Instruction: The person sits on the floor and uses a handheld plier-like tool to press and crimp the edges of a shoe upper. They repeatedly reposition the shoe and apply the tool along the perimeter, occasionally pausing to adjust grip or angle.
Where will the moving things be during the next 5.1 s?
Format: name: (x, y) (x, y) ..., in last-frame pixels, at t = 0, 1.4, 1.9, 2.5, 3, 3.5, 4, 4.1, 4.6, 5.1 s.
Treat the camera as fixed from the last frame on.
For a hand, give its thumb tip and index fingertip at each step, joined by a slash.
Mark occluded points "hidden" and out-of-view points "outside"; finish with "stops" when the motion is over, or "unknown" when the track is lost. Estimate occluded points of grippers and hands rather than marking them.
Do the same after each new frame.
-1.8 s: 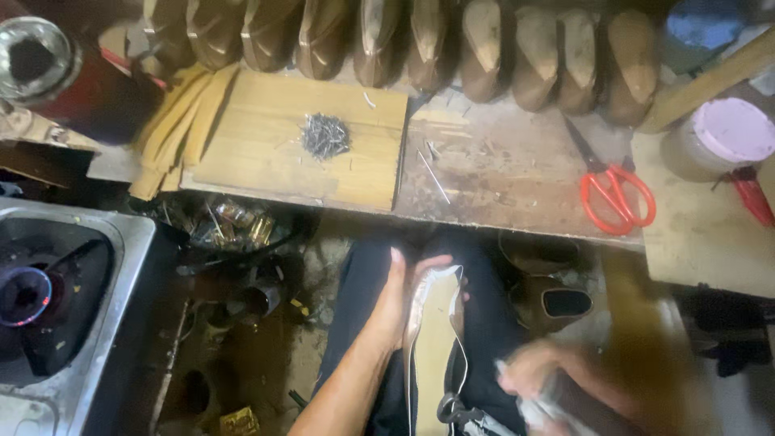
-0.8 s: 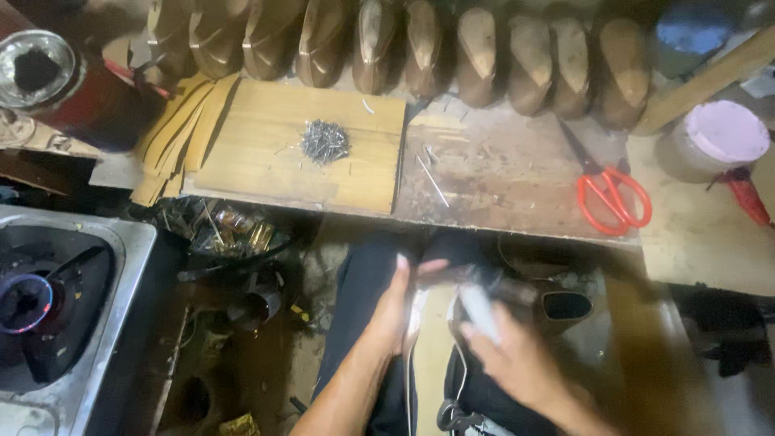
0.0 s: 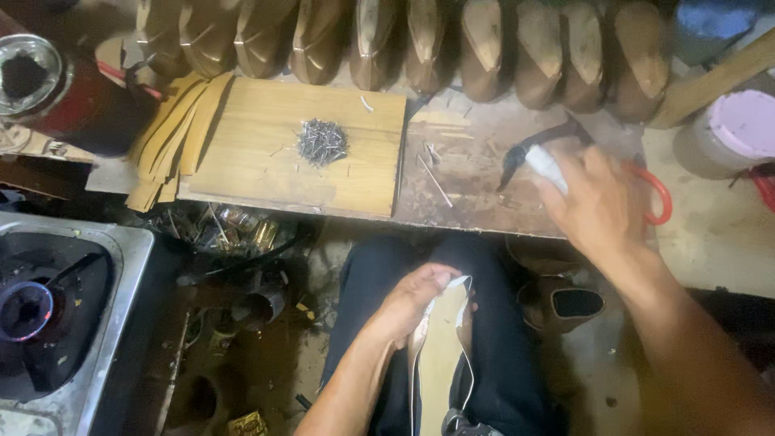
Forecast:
brown shoe upper on a last with tan insole: (440, 351) (435, 350) (435, 353) (437, 353) (432, 353) (431, 352) (431, 353) (431, 354) (431, 354) (412, 363)
hammer with white wrapped handle: (555, 173) (587, 218) stops
left hand: (447, 279)/(461, 278) (416, 263)/(452, 274) (421, 267)/(449, 273) (452, 287)/(445, 280) (436, 281)/(433, 274) (436, 282)/(430, 269) (437, 281)/(431, 270) (438, 282)/(430, 270) (423, 276)/(431, 269) (377, 283)/(407, 280)
right hand: (542, 185)/(556, 152) (505, 171)/(510, 153) (508, 169)/(510, 153) (503, 170)/(507, 154) (505, 170)/(508, 154) (506, 167)/(509, 152) (506, 167)/(509, 151) (506, 168)/(510, 153) (507, 167)/(511, 151) (477, 310)/(475, 290)

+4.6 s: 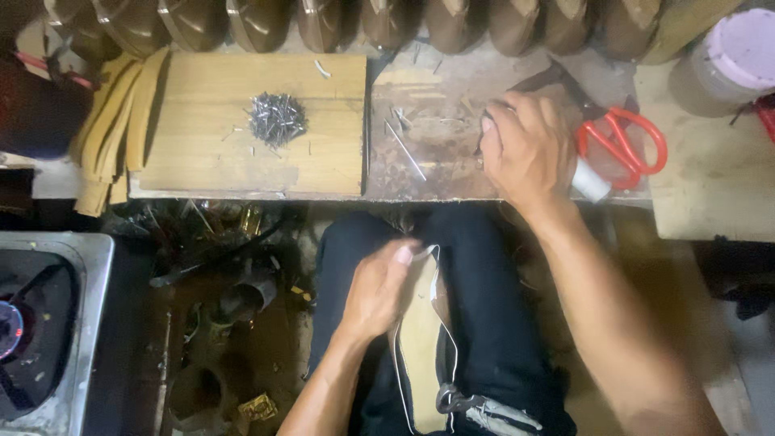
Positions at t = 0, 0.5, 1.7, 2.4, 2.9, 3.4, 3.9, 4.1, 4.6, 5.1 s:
brown shoe upper on a last with tan insole: (421, 329) (404, 339) (432, 356) (457, 355) (479, 364) (456, 352) (447, 344) (455, 351) (471, 355) (457, 353)
lasting pliers with cloth-wrapped handles: (483, 408) (483, 408) outside (507, 386) (536, 368) (503, 355) (506, 349) (517, 356) (529, 349) (514, 347)
left hand: (406, 252)/(417, 242) (360, 263)/(393, 256) (433, 330)/(421, 277) (465, 368)/(451, 309) (488, 382)/(468, 327) (468, 364)/(445, 310) (459, 352)/(431, 301) (469, 363)/(442, 312) (482, 368)/(460, 315) (471, 364)/(446, 317)
right hand: (488, 125)/(490, 107) (465, 281)/(462, 261) outside (518, 432)/(492, 404) (554, 403)/(538, 389) (500, 366)/(499, 337) (504, 379)/(484, 340) (529, 384)/(506, 349) (558, 390)/(509, 337) (507, 367)/(500, 334)

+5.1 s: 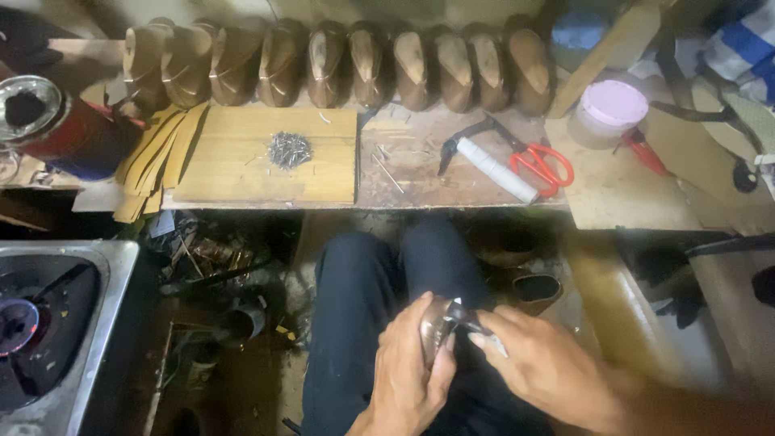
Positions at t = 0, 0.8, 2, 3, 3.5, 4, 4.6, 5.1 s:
brown shoe upper on a last with tan insole: (436, 331) (389, 291) (410, 316) (398, 316) (412, 315) (416, 312) (410, 316) (409, 318)
lasting pliers with cloth-wrapped handles: (484, 332) (429, 284) (451, 330) (442, 347) (461, 337) (459, 327) (450, 334) (450, 354)
left hand: (449, 344)/(425, 297) (364, 292)/(371, 246) (406, 333)/(400, 282) (386, 324)/(383, 279) (420, 336)/(409, 281) (424, 331)/(412, 275) (411, 337)/(405, 276) (409, 345)/(404, 283)
right hand: (480, 345)/(471, 317) (443, 300)/(431, 266) (465, 358)/(447, 341) (444, 365)/(439, 356) (483, 362)/(434, 313) (489, 355)/(448, 303) (452, 347)/(439, 305) (454, 368)/(461, 371)

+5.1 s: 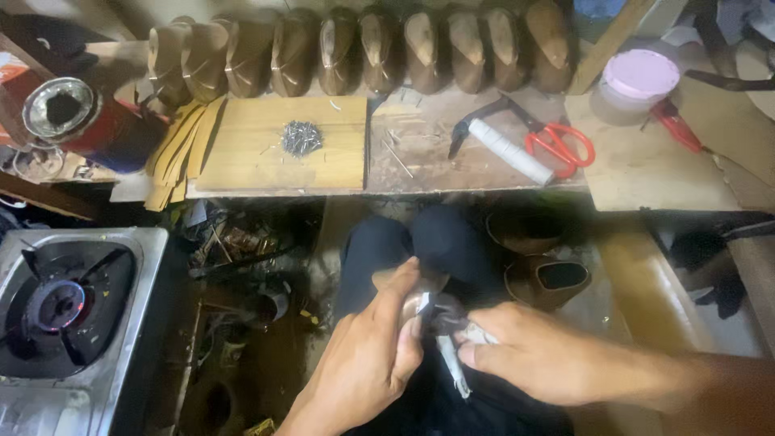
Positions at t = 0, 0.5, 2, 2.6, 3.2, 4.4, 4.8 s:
brown shoe upper on a last with tan insole: (415, 300) (422, 298) (352, 299) (377, 309) (369, 291) (407, 337) (408, 341)
lasting pliers with cloth-wrapped handles: (458, 337) (465, 317) (389, 305) (427, 300) (409, 308) (457, 363) (456, 365)
left hand: (415, 327)/(410, 266) (422, 324)/(415, 263) (346, 305)/(353, 258) (384, 328)/(381, 263) (365, 296)/(363, 241) (387, 292)/(391, 273) (393, 293)/(398, 277)
right hand: (461, 350)/(469, 354) (491, 339)/(466, 323) (374, 315)/(374, 287) (386, 313)/(396, 284) (393, 322)/(396, 286) (465, 376)/(444, 316) (457, 361)/(440, 317)

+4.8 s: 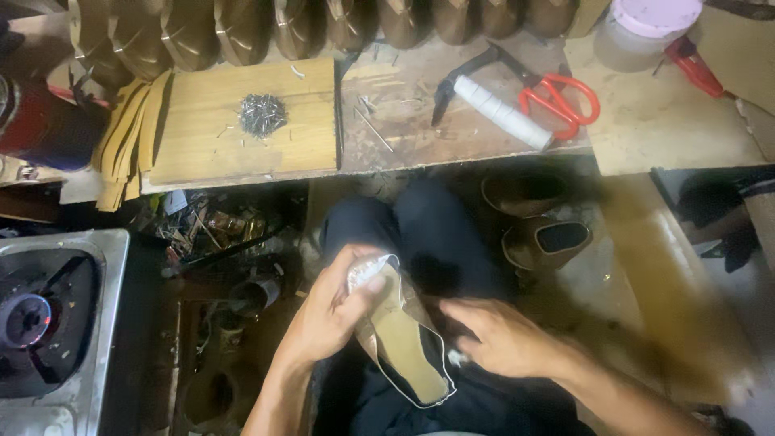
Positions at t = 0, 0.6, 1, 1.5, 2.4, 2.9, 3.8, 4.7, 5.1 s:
brown shoe upper on a last with tan insole: (400, 329) (384, 338) (398, 332) (406, 331) (432, 330) (431, 333) (428, 333) (409, 330) (415, 327)
lasting pliers with cloth-wrapped handles: (453, 345) (476, 293) (482, 297) (545, 264) (479, 318) (492, 300) (482, 312) (529, 315) (501, 319)
left hand: (380, 281)/(385, 261) (347, 294)/(354, 276) (372, 281)/(374, 261) (391, 285)/(387, 256) (423, 296)/(413, 252) (423, 293)/(410, 252) (421, 294)/(415, 254) (400, 286)/(393, 255) (410, 298)/(401, 259)
right hand: (454, 341)/(434, 297) (460, 315)/(459, 292) (477, 307)/(511, 255) (553, 279)/(539, 267) (497, 339)/(483, 296) (487, 319)/(487, 303) (501, 329)/(475, 287) (550, 333)/(524, 297) (478, 323)/(499, 260)

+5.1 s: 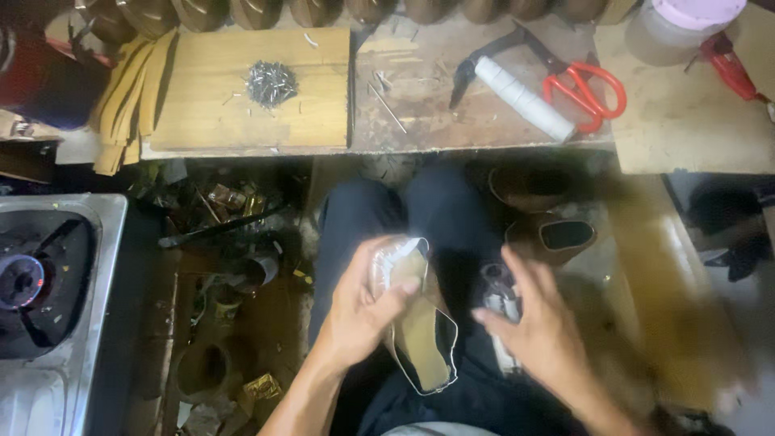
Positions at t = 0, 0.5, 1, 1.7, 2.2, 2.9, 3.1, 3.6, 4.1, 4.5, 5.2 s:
brown shoe upper on a last with tan insole: (415, 315) (377, 290) (224, 244) outside (358, 284) (427, 298) (433, 305) (456, 312) (438, 304) (389, 258) (388, 267)
lasting pliers with cloth-wrapped handles: (501, 312) (544, 310) (481, 325) (495, 303) (513, 303) (537, 325) (497, 337) (518, 312) (498, 304) (440, 259) (438, 292)
left hand: (412, 285)/(406, 245) (378, 281)/(360, 221) (245, 232)/(237, 185) outside (365, 287)/(346, 224) (443, 313)/(419, 259) (448, 323)/(429, 269) (471, 331)/(451, 271) (459, 314)/(425, 257) (363, 261)/(369, 206) (370, 258)/(383, 224)
right hand: (478, 315)/(504, 253) (549, 320)/(542, 279) (474, 343)/(478, 304) (487, 293)/(491, 264) (508, 325)/(499, 293) (508, 355)/(480, 295) (500, 363)/(480, 357) (550, 347)/(518, 297) (503, 329)/(485, 286) (457, 275)/(428, 224) (438, 307)/(416, 268)

